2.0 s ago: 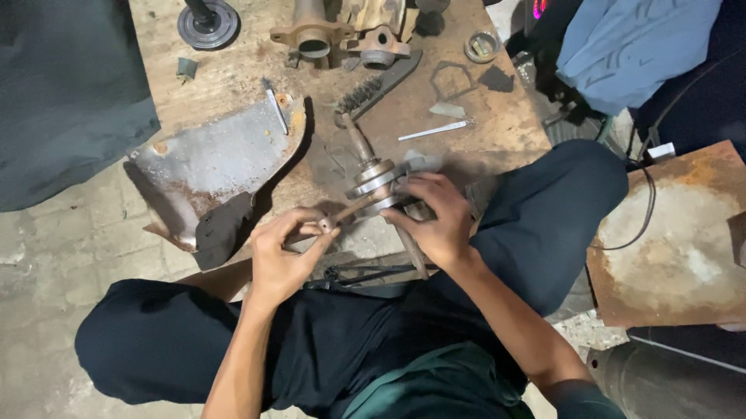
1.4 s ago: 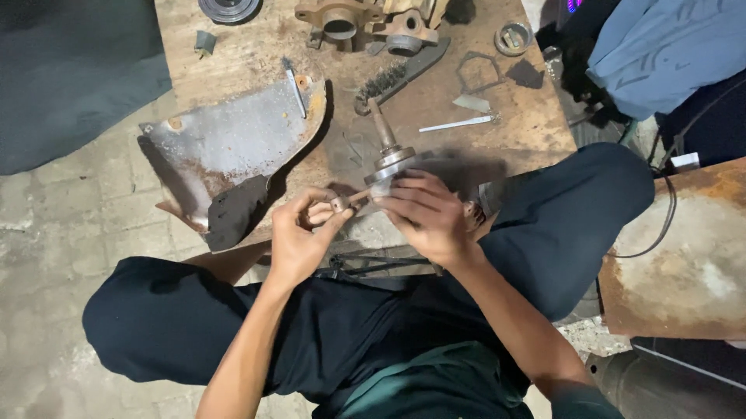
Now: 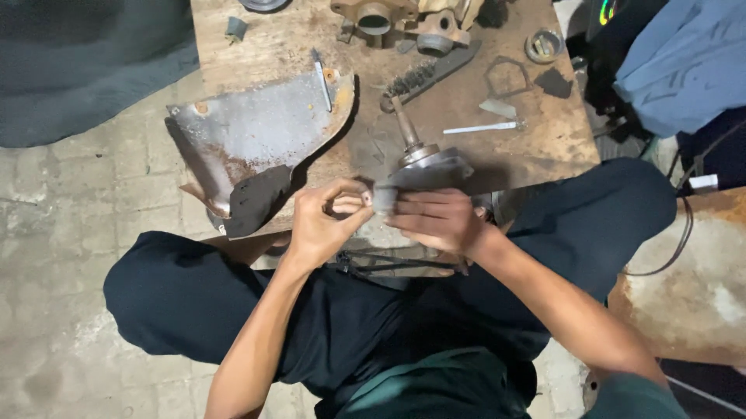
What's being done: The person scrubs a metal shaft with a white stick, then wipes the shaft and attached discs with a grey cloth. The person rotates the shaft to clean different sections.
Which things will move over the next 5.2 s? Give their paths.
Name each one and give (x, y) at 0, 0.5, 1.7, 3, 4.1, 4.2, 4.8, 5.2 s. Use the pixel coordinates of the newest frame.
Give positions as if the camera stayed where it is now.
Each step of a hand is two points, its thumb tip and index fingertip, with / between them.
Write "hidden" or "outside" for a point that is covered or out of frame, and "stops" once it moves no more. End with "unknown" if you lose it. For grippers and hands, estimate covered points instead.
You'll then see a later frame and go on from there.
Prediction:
metal crankshaft with discs and connecting rod: (424, 172) (427, 173) (425, 172) (432, 182) (431, 184) (432, 183) (438, 180) (438, 181)
grey cloth: (420, 178) (408, 178) (449, 166) (456, 157) (461, 154) (466, 148) (446, 171) (461, 144)
left hand: (370, 203)/(369, 194) (370, 206)/(367, 197) (396, 184)/(387, 176) (448, 165)/(442, 177) (452, 180)/(437, 169) (454, 179)/(441, 168) (441, 162)/(436, 160) (461, 172)/(445, 166)
right hand: (395, 228)/(388, 225) (365, 229)/(359, 226) (463, 174)/(452, 177) (438, 169)/(418, 140) (472, 135)/(456, 148) (506, 109)/(486, 122) (435, 190)/(428, 173) (486, 141)/(471, 153)

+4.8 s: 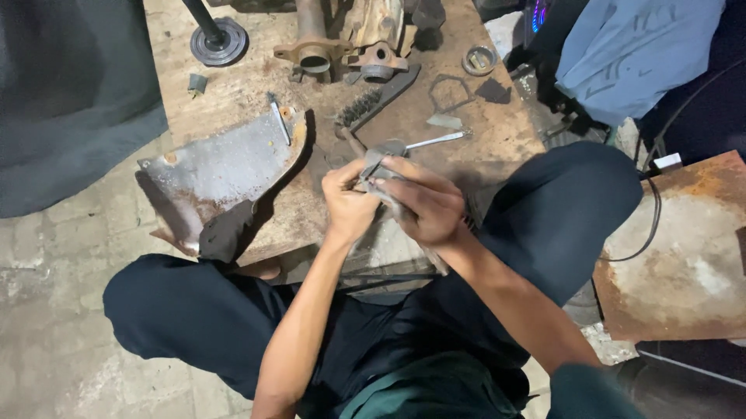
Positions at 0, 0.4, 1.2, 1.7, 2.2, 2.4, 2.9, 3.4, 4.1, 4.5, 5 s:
metal crankshaft with discs and connecting rod: (387, 190) (388, 190) (390, 194) (393, 195) (387, 200) (391, 198) (393, 204) (377, 198) (378, 182) (371, 181) (372, 178)
grey cloth: (387, 180) (410, 154) (410, 193) (413, 194) (425, 175) (422, 170) (434, 179) (401, 147) (362, 121) (347, 125) (396, 73)
left hand: (392, 173)/(387, 172) (407, 180)/(392, 176) (409, 186)/(410, 193) (414, 190)/(410, 190) (410, 190)/(408, 140) (402, 191)/(404, 135) (394, 167)/(406, 157) (376, 158)/(381, 168) (347, 152)/(343, 169) (343, 157)/(324, 167) (370, 153)/(358, 133)
right hand: (378, 198)/(372, 184) (431, 148)/(422, 162) (405, 186)/(407, 167) (398, 196)/(405, 170) (417, 163)/(438, 158) (422, 165)/(432, 160) (445, 168)/(444, 147) (421, 127)/(404, 107) (389, 91)/(373, 67) (370, 89)/(351, 75) (445, 33)/(475, 15)

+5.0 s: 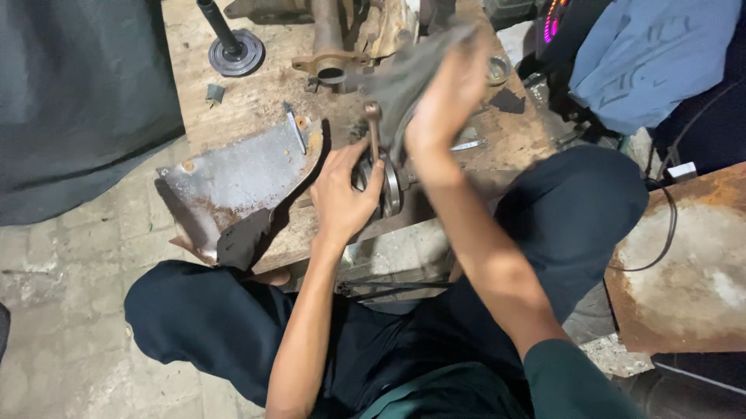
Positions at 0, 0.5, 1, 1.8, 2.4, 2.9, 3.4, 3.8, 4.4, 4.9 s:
grey cloth: (406, 84) (405, 151) (389, 174) (399, 179) (407, 205) (395, 175) (414, 201) (408, 190) (402, 184) (412, 194)
left hand: (379, 163)/(367, 142) (377, 163)/(370, 142) (373, 169)/(373, 153) (370, 135)/(378, 138) (381, 134)/(381, 138) (382, 134)/(380, 143) (382, 133)/(382, 142) (383, 136)/(381, 144) (382, 138)/(383, 142) (375, 134)/(364, 121)
right hand: (455, 45)/(485, 27) (389, 106)/(406, 75) (367, 153)/(373, 144) (366, 164)/(382, 146) (362, 205)/(373, 154) (373, 192)/(377, 160) (365, 197)/(373, 163) (364, 153)/(377, 154) (384, 197)/(380, 185) (386, 211)/(383, 168)

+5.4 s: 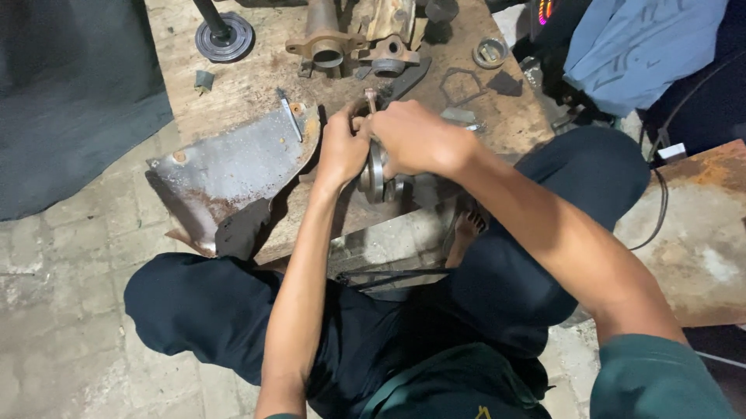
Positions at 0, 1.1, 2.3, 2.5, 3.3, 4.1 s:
grey cloth: (422, 186) (399, 143) (401, 190) (401, 197) (410, 173) (404, 202)
left hand: (369, 117)/(366, 101) (370, 114)/(341, 93) (378, 127)/(380, 152) (378, 131)/(379, 151) (374, 125)/(378, 146) (371, 122)/(374, 144)
right hand: (380, 175)/(384, 146) (385, 157)/(390, 145) (389, 184)/(375, 141) (388, 174)/(381, 146) (388, 162)/(377, 146) (396, 168)/(390, 159)

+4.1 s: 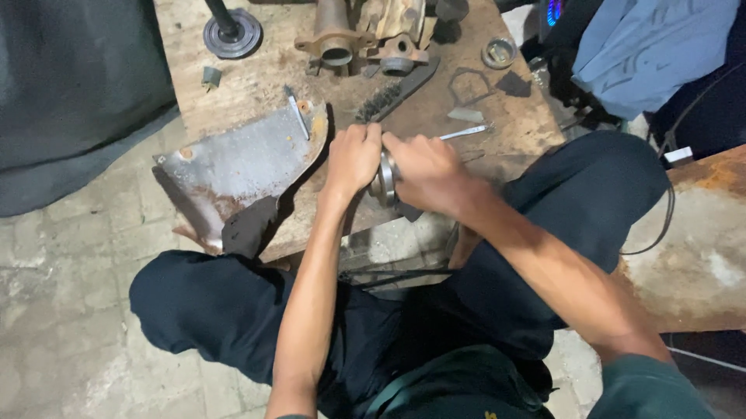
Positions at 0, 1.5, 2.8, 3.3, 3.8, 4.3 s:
metal crankshaft with discs and connecting rod: (394, 178) (392, 177) (383, 178) (383, 179) (387, 186) (379, 173)
grey cloth: (410, 207) hidden (381, 138) (410, 177) (443, 181) (398, 184)
left hand: (378, 127)/(380, 148) (380, 127)/(383, 151) (363, 123)/(385, 103) (373, 128)/(390, 103) (406, 176)/(407, 159) (394, 222)/(398, 225)
right hand: (403, 173)/(396, 163) (394, 186)/(392, 142) (380, 169)/(370, 154) (397, 208)/(394, 205) (481, 156)/(493, 152) (396, 204)/(387, 182)

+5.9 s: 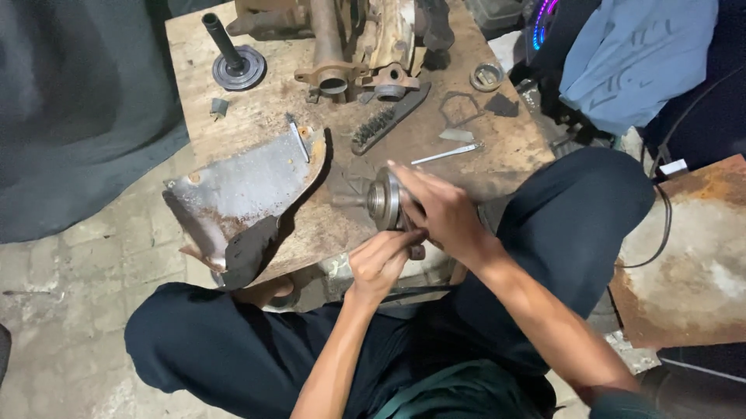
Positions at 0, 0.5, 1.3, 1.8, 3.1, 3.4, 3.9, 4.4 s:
metal crankshaft with discs and connecting rod: (397, 199) (396, 186) (393, 194) (394, 185) (393, 183) (393, 184) (389, 181) (365, 199)
grey cloth: (413, 209) (432, 196) (501, 157) (460, 161) (458, 130) (467, 131) stops
left hand: (411, 234)/(425, 233) (409, 214)/(406, 209) (405, 140)/(407, 132) (402, 144)/(401, 124) (381, 149)/(379, 174) (350, 193)/(350, 170) (346, 199)/(340, 190) (322, 224)/(313, 219)
right hand: (396, 193)/(388, 167) (416, 170)/(428, 157) (496, 105)/(490, 103) (450, 158)/(443, 149) (449, 154)/(444, 143) (434, 204)/(424, 179) (433, 184)/(431, 170) (401, 193)/(409, 183)

